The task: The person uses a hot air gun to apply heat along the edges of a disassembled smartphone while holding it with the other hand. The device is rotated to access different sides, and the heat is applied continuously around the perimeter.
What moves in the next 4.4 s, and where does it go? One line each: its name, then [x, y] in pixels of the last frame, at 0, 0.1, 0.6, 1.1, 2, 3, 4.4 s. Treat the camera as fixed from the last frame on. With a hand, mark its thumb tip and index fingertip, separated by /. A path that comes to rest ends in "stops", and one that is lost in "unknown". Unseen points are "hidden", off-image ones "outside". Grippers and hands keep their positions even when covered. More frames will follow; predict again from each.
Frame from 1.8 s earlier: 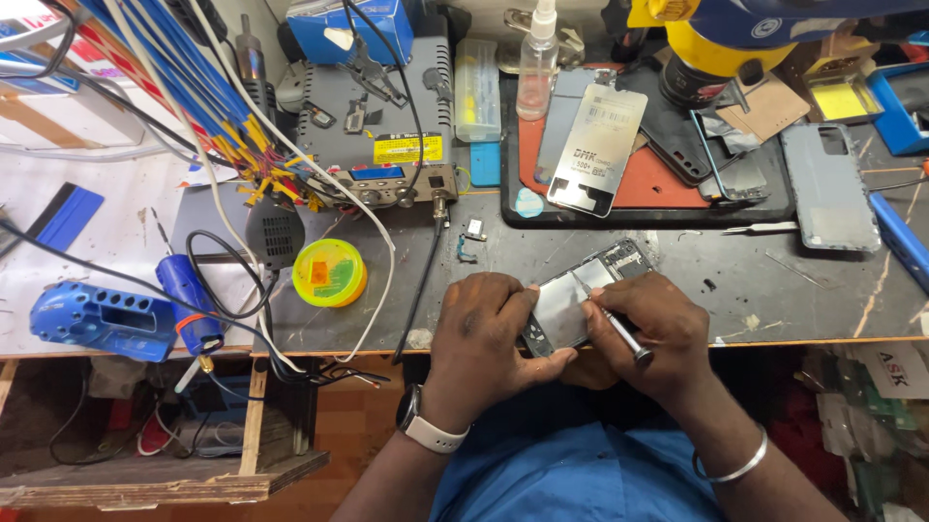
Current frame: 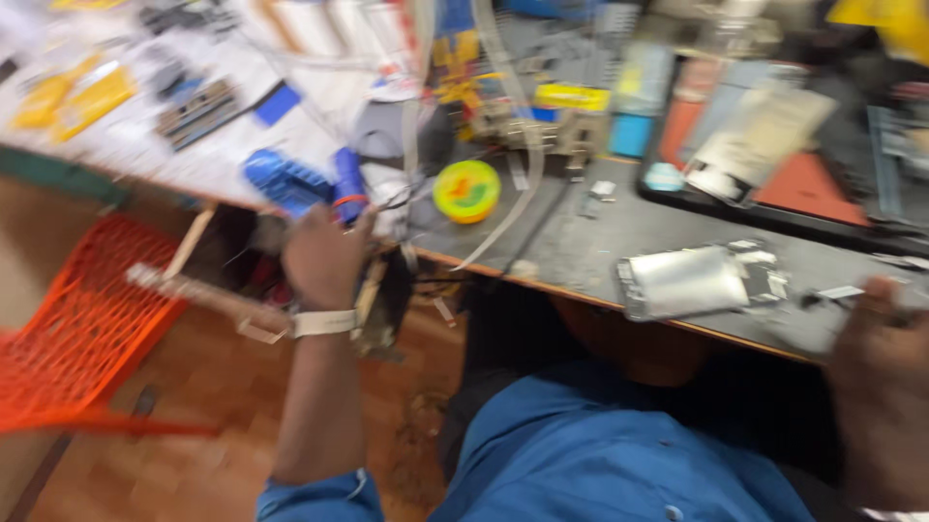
blue corded tool with metal tip: [348, 186] [345, 183] [299, 236] [756, 372] [805, 389] [695, 439] [678, 434]
left hand: [372, 208]/[330, 223] [374, 205]/[332, 223] [317, 281]/[334, 272] [655, 433]/[642, 377] [633, 338]/[613, 310] [656, 336]/[628, 258] [656, 336]/[631, 256]

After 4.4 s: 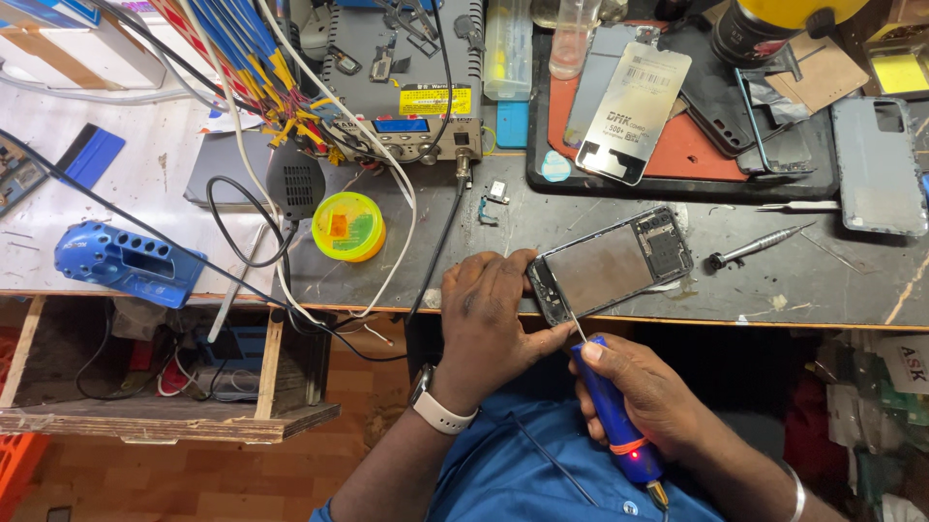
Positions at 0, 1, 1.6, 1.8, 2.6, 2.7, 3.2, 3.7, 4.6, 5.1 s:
disassembled smartphone frame: [610, 265] [612, 266] [613, 265] [614, 265] [616, 266] [615, 266] [615, 266] [614, 266] [618, 262] [627, 254]
blue corded tool with metal tip: [615, 413] [608, 406] [614, 411] [611, 416] [615, 417] [616, 417] [611, 417] [610, 413] [658, 409] [676, 418]
left hand: [575, 328]/[532, 252] [576, 327]/[534, 254] [574, 325]/[535, 253] [572, 327]/[535, 253] [574, 326]/[537, 253] [574, 327]/[538, 254] [572, 327]/[537, 253] [571, 327]/[537, 253] [582, 317]/[531, 235] [607, 289]/[586, 234]
right hand: [594, 345]/[577, 371] [593, 337]/[573, 363] [593, 343]/[577, 370] [591, 352]/[574, 377] [596, 347]/[576, 375] [596, 347]/[577, 376] [591, 347]/[572, 377] [591, 346]/[572, 374] [659, 347]/[619, 345] [693, 353]/[639, 347]

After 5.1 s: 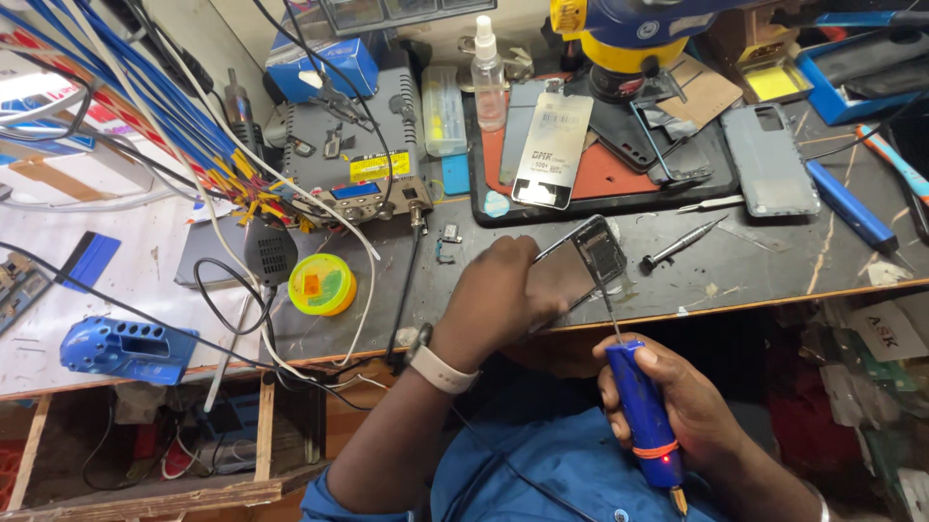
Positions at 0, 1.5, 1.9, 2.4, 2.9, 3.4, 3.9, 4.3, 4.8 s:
disassembled smartphone frame: [569, 270] [507, 292] [508, 290] [511, 296] [516, 303] [520, 312] [524, 321] [525, 325] [523, 329]
blue corded tool with metal tip: [644, 413] [656, 448] [652, 451] [652, 451] [637, 440] [624, 425] [612, 406] stops
left hand: [561, 305]/[533, 259] [495, 279]/[478, 241] [498, 279]/[478, 242] [504, 284]/[484, 238] [506, 292]/[491, 249] [510, 300]/[502, 254] [516, 308]/[513, 254] [515, 310]/[520, 261] [514, 309]/[523, 263]
right hand: [645, 349]/[601, 354] [640, 389]/[603, 397] [625, 393]/[601, 409] [626, 392]/[598, 411] [616, 383]/[585, 397] [604, 366]/[579, 383] [596, 348]/[574, 369] stops

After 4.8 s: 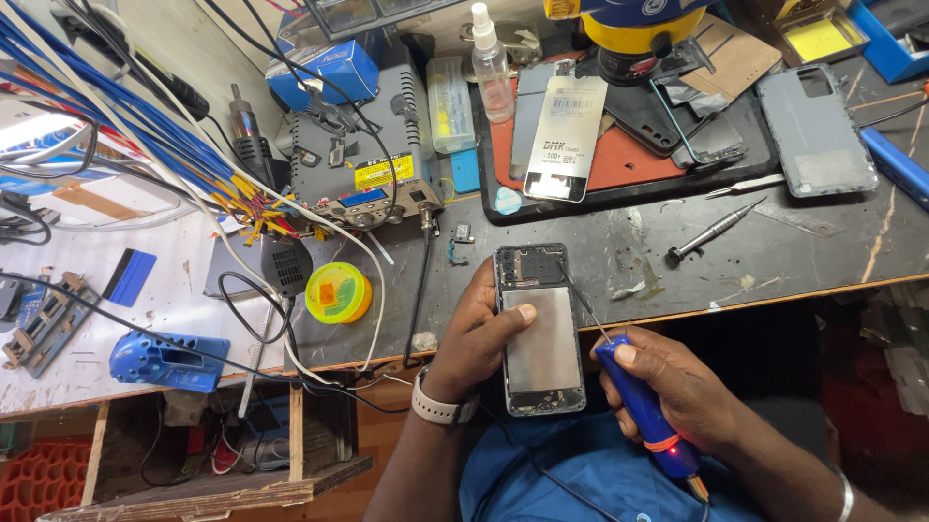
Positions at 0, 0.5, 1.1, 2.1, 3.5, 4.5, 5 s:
disassembled smartphone frame: [540, 329] [541, 327] [539, 330] [547, 332] [548, 333] [525, 356] [524, 357]
blue corded tool with metal tip: [646, 407] [650, 414] [645, 414] [628, 398] [624, 405] [684, 419] [711, 408]
left hand: [530, 310]/[539, 260] [530, 310]/[537, 258] [529, 314]/[538, 261] [539, 313]/[544, 265] [539, 316]/[545, 265] [522, 332]/[549, 291] [519, 335]/[547, 291]
right hand: [627, 350]/[598, 361] [629, 353]/[599, 365] [625, 353]/[597, 364] [615, 336]/[585, 348] [609, 340]/[588, 360] [647, 362]/[624, 376] [662, 359]/[641, 374]

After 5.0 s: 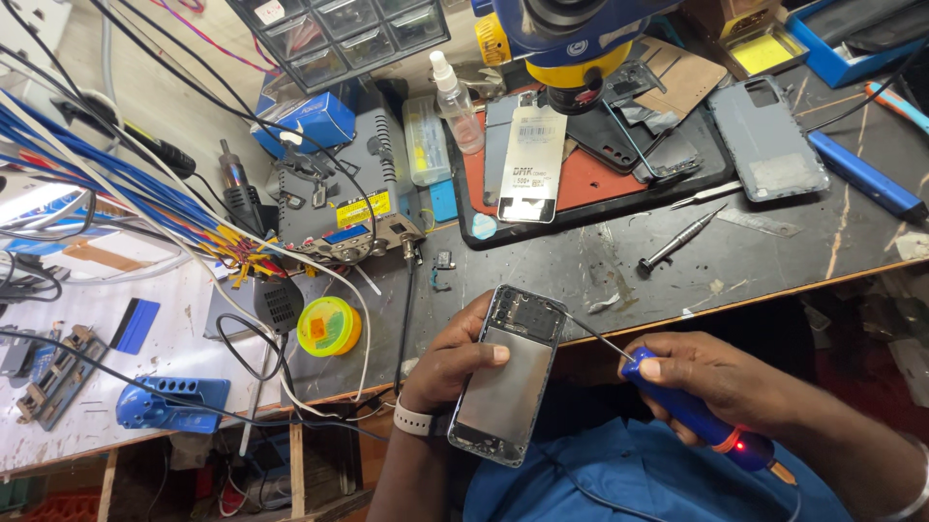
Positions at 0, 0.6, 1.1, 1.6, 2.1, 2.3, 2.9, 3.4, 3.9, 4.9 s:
blue corded tool with metal tip: [695, 410] [703, 404] [703, 403] [692, 398] [691, 394] [690, 392] [678, 391] [663, 397] [655, 395] [665, 380]
right hand: [643, 365]/[627, 383] [646, 359]/[634, 377] [646, 359]/[636, 372] [635, 360]/[626, 372] [629, 353]/[618, 364] [627, 352]/[621, 366] [618, 352]/[616, 373] [606, 348]/[597, 360] [601, 348]/[589, 367] [599, 343]/[583, 355]

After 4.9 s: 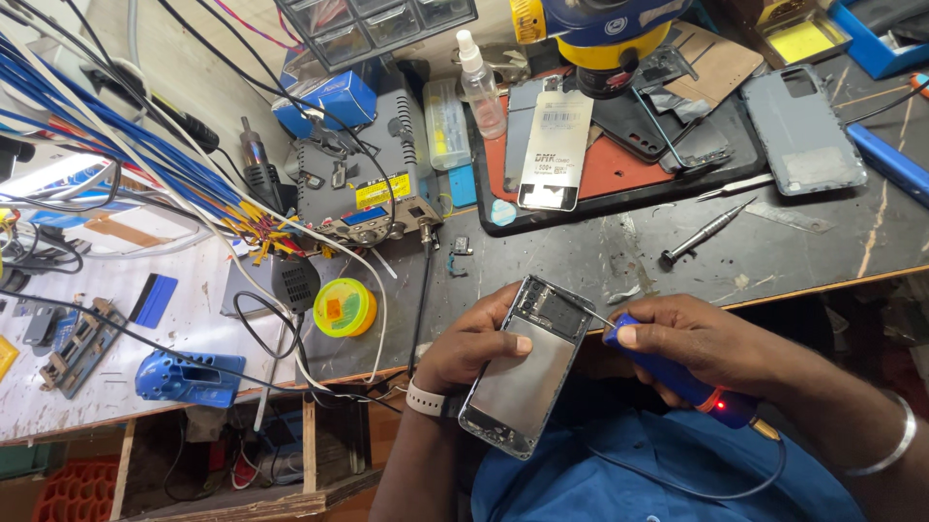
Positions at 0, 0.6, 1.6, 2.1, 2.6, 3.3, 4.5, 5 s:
disassembled smartphone frame: [525, 367] [536, 339] [543, 342] [542, 340] [542, 342] [534, 347] [578, 340] [518, 297]
blue corded tool with metal tip: [682, 371] [687, 406] [650, 416] [653, 425] [648, 427] [692, 426] [689, 362] [669, 393]
left hand: [524, 345]/[555, 296] [524, 320]/[538, 267] [531, 324]/[542, 271] [529, 325]/[539, 273] [528, 326]/[539, 274] [516, 333]/[522, 281] [471, 383]/[536, 301] [512, 285]/[507, 257]
right hand: [616, 332]/[599, 343] [660, 345]/[628, 348] [623, 362]/[602, 368] [625, 370]/[601, 373] [622, 370]/[598, 374] [678, 365]/[641, 364] [663, 327]/[672, 308] [666, 329]/[634, 333]

